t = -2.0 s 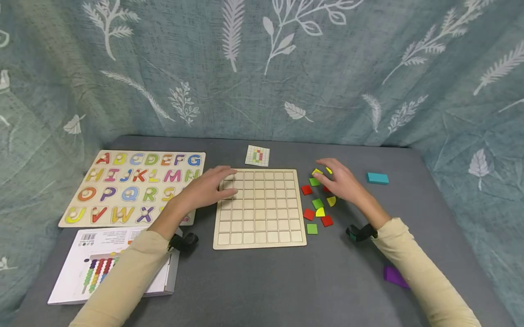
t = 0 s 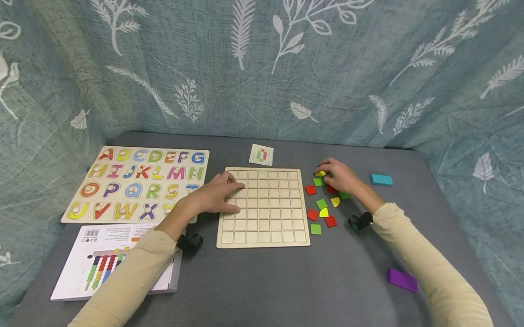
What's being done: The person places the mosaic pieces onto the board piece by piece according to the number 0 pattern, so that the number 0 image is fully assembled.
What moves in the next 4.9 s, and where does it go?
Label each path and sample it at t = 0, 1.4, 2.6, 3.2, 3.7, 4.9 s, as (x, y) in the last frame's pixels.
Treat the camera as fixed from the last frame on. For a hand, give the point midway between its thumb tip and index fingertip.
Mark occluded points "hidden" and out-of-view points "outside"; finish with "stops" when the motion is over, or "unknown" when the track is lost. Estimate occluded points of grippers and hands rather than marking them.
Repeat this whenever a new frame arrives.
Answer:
yellow quarter-circle tile: (321, 174) (319, 175) (269, 182) (251, 185) stops
right hand: (308, 175) (304, 176) (257, 183) (241, 186) (248, 192) (303, 188)

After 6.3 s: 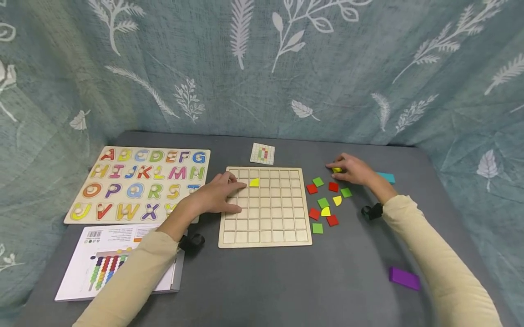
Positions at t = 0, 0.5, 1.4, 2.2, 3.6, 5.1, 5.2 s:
yellow quarter-circle tile: (337, 170) (335, 169) (334, 169) (335, 169) (277, 182) stops
right hand: (318, 172) (317, 171) (317, 173) (318, 174) (261, 188) (282, 197) (292, 201)

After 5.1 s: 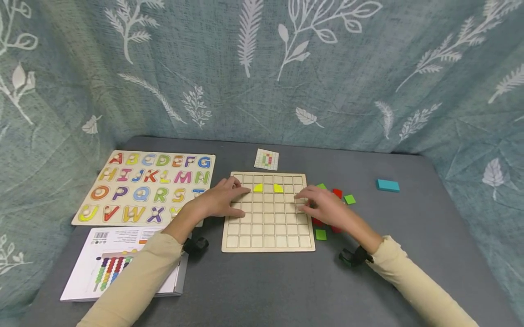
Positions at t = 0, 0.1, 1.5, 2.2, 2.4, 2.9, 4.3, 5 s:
right hand: (286, 202) (296, 206) (322, 198) (318, 193) stops

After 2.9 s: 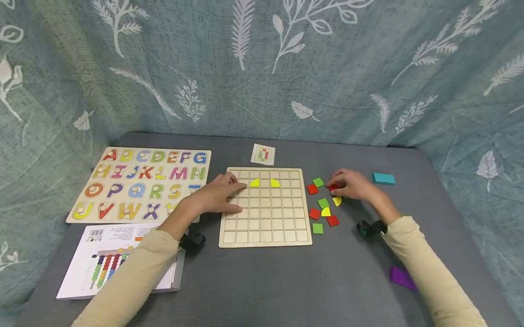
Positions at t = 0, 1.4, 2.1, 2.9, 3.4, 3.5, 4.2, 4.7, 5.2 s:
red square tile: (333, 187) (334, 187) (333, 185) (327, 178) (309, 181) (305, 181) (279, 180) (266, 182) (265, 183)
right hand: (317, 189) (318, 189) (318, 188) (309, 182) (292, 184) (290, 185) (264, 185) (251, 187) (250, 187)

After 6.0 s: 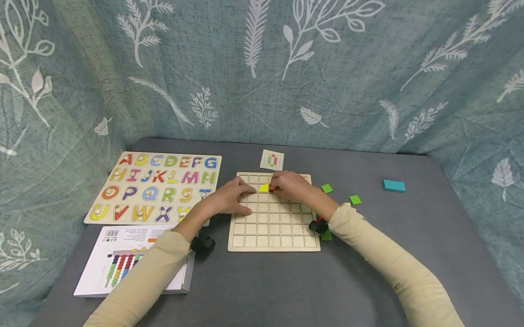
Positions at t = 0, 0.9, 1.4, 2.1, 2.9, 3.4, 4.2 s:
right hand: (262, 191) (318, 203) (317, 203) (324, 199) (310, 208) (306, 207) (303, 201)

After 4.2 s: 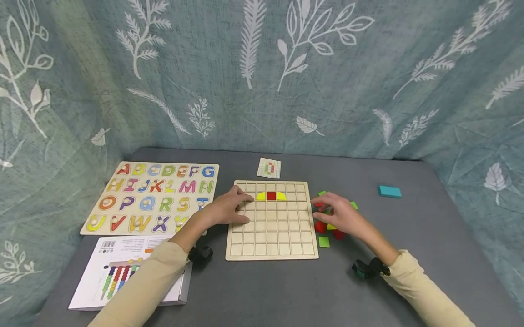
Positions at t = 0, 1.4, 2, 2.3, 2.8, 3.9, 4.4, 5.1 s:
red square tile: (318, 204) (317, 200) (317, 200) (317, 201) (317, 203) (306, 199) (282, 202) (282, 205)
right hand: (300, 209) (302, 201) (301, 202) (300, 202) (301, 206) (289, 203) (266, 206) (268, 208)

